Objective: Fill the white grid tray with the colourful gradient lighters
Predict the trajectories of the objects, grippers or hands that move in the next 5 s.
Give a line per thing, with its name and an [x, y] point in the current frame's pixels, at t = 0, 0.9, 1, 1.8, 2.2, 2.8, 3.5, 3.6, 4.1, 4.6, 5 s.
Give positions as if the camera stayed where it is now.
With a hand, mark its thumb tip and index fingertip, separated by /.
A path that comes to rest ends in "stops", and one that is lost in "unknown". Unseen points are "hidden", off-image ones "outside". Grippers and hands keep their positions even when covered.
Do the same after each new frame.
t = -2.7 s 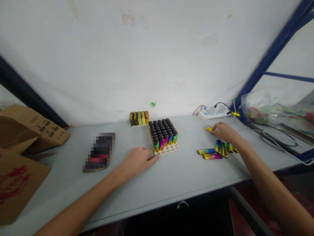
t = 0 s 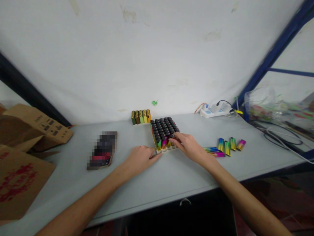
blue-gold gradient lighter: [221, 145] [222, 144] [216, 139] [184, 132] [185, 136] [185, 136] [173, 141] stops
green-gold gradient lighter: [227, 148] [227, 148] [227, 148] [227, 148] [227, 148] [227, 148] [227, 148] [227, 148] [227, 148] [226, 150] [208, 143]
green-gold gradient lighter: [233, 144] [233, 144] [233, 144] [233, 144] [233, 144] [233, 144] [233, 144] [233, 144] [233, 144] [227, 144] [211, 141]
right hand: [170, 140]/[173, 144] [218, 140]/[222, 140] [214, 141]/[216, 138] [182, 124]/[182, 139] [183, 131]/[187, 140] [184, 131]/[180, 137] [173, 139]/[179, 144] [173, 137]/[180, 143] [181, 141]/[184, 141] [222, 145]/[217, 137] [208, 147]/[204, 134]

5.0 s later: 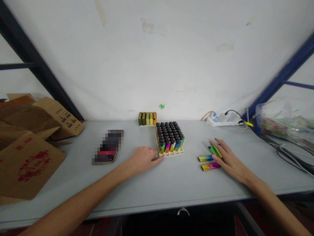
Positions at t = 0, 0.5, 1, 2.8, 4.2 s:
green-gold gradient lighter: [213, 152] [205, 150] [206, 154] stops
green-gold gradient lighter: [216, 151] [205, 142] [203, 144] hidden [198, 142]
pink-gold gradient lighter: hidden hidden [210, 145] [195, 134] [183, 144]
blue-gold gradient lighter: [206, 158] [193, 144] [190, 142] stops
pink-gold gradient lighter: [210, 167] [202, 155] [207, 158] stops
right hand: [213, 157]/[209, 143] [200, 155]/[196, 147] [209, 145]/[208, 139] [190, 133]/[188, 137] [199, 144]/[198, 142]

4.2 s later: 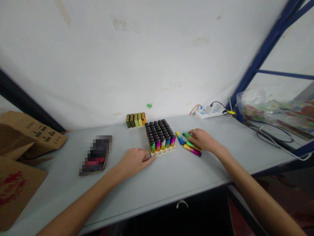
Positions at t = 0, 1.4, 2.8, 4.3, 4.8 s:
green-gold gradient lighter: [193, 146] [193, 146] [193, 146] [182, 142] [177, 145]
green-gold gradient lighter: [188, 136] [179, 140] [154, 151] stops
right hand: [189, 138]/[188, 136] [173, 139]/[180, 146] [154, 152]/[157, 153] [172, 138]/[180, 149] [171, 143]/[175, 152]

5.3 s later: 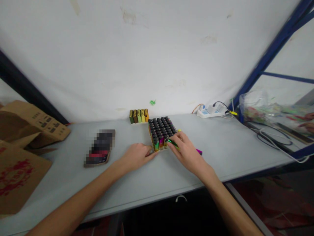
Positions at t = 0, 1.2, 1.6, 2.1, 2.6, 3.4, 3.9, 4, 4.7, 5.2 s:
green-gold gradient lighter: [172, 143] [161, 144] stops
blue-gold gradient lighter: [181, 134] [181, 134] [183, 136] [189, 133] [189, 135] [185, 134] [185, 136] [185, 136] [181, 139] [168, 142]
right hand: [169, 143]/[169, 145] [184, 134]/[184, 135] [177, 134]/[179, 134] [186, 130]/[183, 131] [185, 135]/[185, 134] [181, 128]/[177, 137] [179, 135]/[183, 144] [178, 135]/[183, 144] [175, 137]/[177, 141] [168, 143]/[169, 144]

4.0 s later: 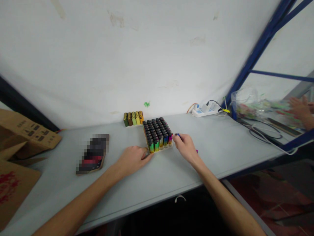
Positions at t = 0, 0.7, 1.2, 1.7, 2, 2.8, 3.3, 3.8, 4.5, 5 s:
blue-gold gradient lighter: [179, 136] [176, 139] [164, 143] stops
pink-gold gradient lighter: [197, 151] [197, 151] [197, 151] [197, 151] [194, 150] [188, 148] [189, 140] [186, 136] [178, 146] [179, 145]
right hand: [173, 136]/[178, 144] [170, 138]/[172, 142] [163, 144]/[164, 145] [163, 144]/[164, 145] [163, 146]/[164, 147] [187, 148]/[188, 145] [186, 140]/[186, 142] [182, 136]/[180, 144] [178, 141]/[181, 152] [179, 138]/[181, 151]

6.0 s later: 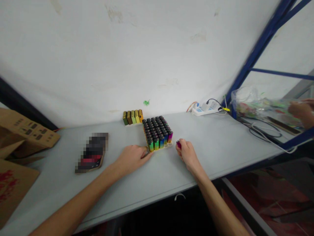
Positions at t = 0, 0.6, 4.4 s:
pink-gold gradient lighter: [179, 145] [173, 145] [165, 141]
left hand: [153, 153]/[142, 160] [153, 153]/[142, 160] [142, 121]/[146, 121]
right hand: [178, 140]/[182, 151] [173, 138]/[172, 140] [175, 114]/[167, 117]

